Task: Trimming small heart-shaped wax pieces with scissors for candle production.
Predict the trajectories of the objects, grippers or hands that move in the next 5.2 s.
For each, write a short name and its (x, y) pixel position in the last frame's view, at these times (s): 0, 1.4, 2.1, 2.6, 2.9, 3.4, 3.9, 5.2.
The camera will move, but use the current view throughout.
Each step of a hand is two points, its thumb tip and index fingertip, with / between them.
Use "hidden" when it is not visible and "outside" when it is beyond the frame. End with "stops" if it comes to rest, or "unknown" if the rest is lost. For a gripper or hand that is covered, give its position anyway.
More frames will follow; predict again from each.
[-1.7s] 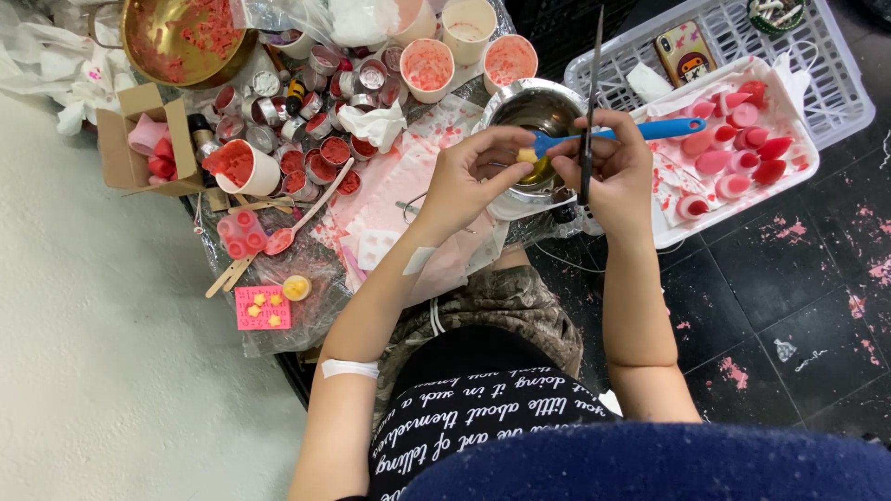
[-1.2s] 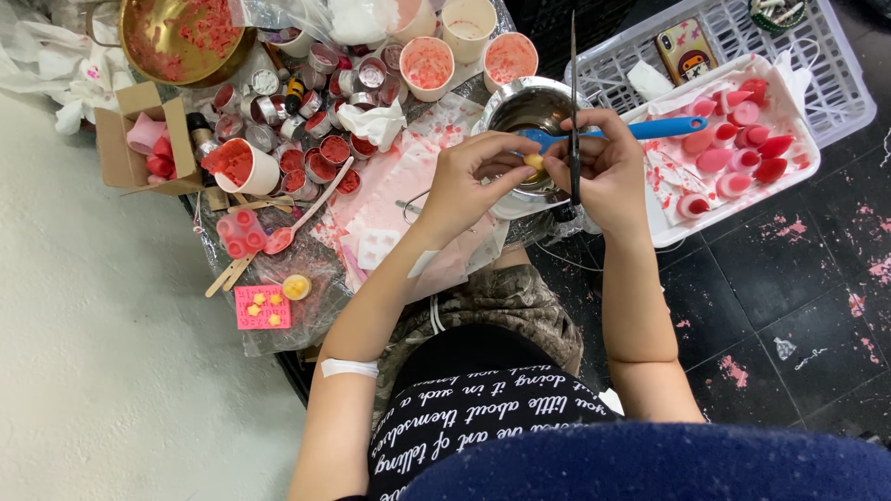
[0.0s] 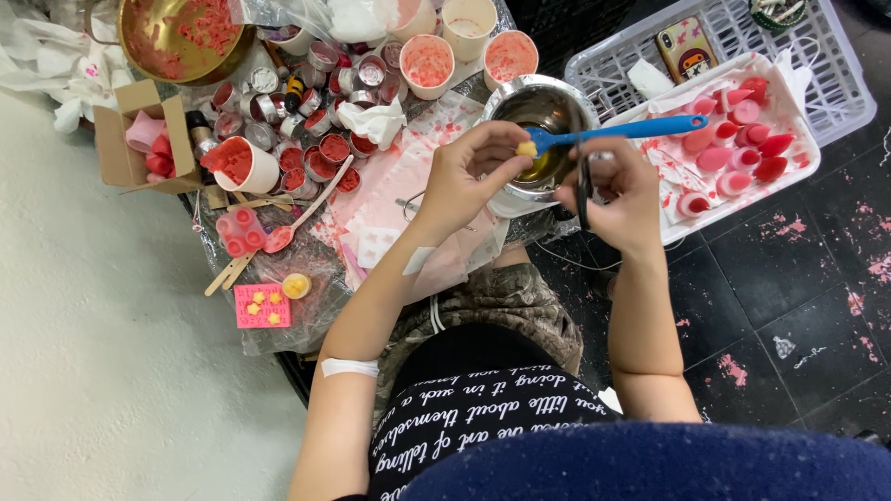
black-handled scissors: (581, 167) (571, 206) (598, 181) (585, 124) (586, 120) (586, 124) (594, 125) (600, 137)
small yellow wax piece: (526, 149) (515, 135) (522, 141) (529, 158) (534, 165) (528, 162) (528, 165) (529, 169)
left hand: (525, 163)/(527, 139) (513, 148)/(515, 122) (517, 153)/(518, 125) (525, 169)/(529, 145) (530, 179)/(531, 152) (531, 176)/(530, 149) (535, 179)/(529, 153) (540, 183)/(527, 159)
right hand: (558, 192)/(579, 154) (559, 234)/(560, 203) (572, 205)/(580, 175) (544, 159)/(568, 128) (544, 157)/(565, 130) (546, 158)/(572, 123) (548, 161)/(573, 124) (550, 171)/(570, 123)

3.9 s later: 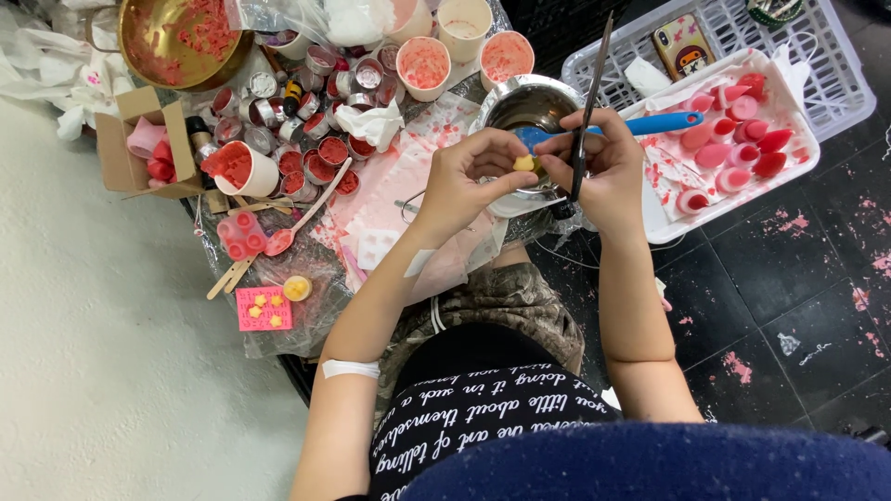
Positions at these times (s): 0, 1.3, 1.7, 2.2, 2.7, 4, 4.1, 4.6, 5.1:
black-handled scissors: (585, 122) (591, 133) (580, 146) (463, 279) (424, 241) (408, 253) stops
small yellow wax piece: (523, 164) (524, 168) (495, 167) (385, 251) (366, 271) (361, 292) (346, 303) (226, 346) (241, 337)
left hand: (530, 178)/(524, 153) (535, 182)/(522, 158) (500, 185)/(501, 149) (403, 257)/(387, 245) (382, 277)/(369, 258) (371, 298)/(360, 284) (363, 306)/(352, 292) (247, 345)/(229, 342) (260, 337)/(246, 334)
right hand: (544, 160)/(568, 123) (545, 170)/(564, 122) (540, 182)/(572, 126) (490, 309)/(471, 271) (438, 267)/(442, 242) (387, 285)/(383, 278) (383, 284)/(377, 277) (379, 262)/(377, 259) (376, 258)/(374, 256)

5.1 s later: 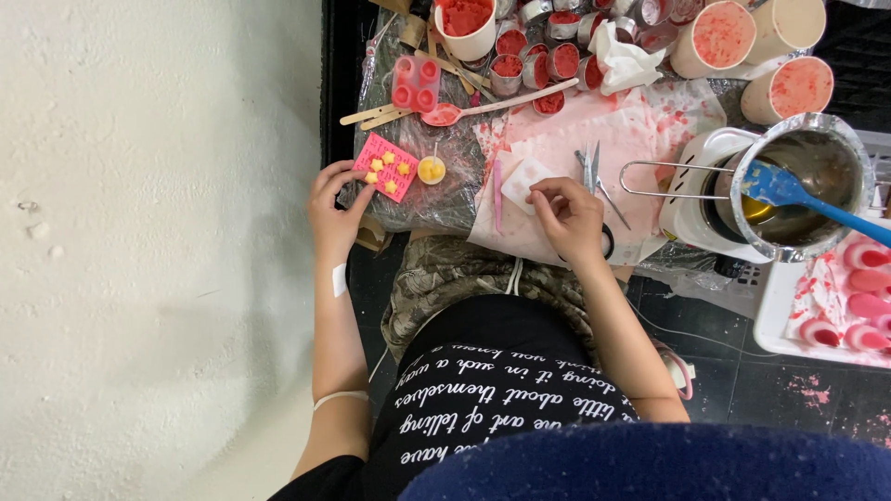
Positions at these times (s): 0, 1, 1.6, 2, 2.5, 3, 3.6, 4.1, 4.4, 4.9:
small yellow wax piece: (370, 177) (405, 187) stops
blue silicone spatula: (852, 220) (852, 220) outside (864, 273) (860, 277) outside (839, 243) (666, 185) (646, 186) (641, 189)
steel melting pot with wire handle: (802, 186) (802, 186) (802, 186) (802, 186) (802, 186) (795, 201) (729, 167) (538, 155) (523, 159) (519, 153)
small white silicone mold: (528, 185) (537, 188) (537, 198) (536, 192) (559, 200) (577, 206) stops
left hand: (372, 187)/(362, 175) (534, 222)/(539, 156) (537, 231)/(539, 165) (536, 226)/(527, 165) (563, 214)/(548, 155) (747, 251)/(730, 187) (636, 220)/(653, 194) (489, 233)/(481, 221) (480, 233)/(472, 222) (472, 225)/(464, 214)
right hand: (537, 192)/(536, 189) (871, 313)/(888, 312) outside outside/(886, 295) outside/(884, 298) outside outside (730, 213)/(709, 195) (712, 209)/(690, 195) (709, 209)/(687, 196)

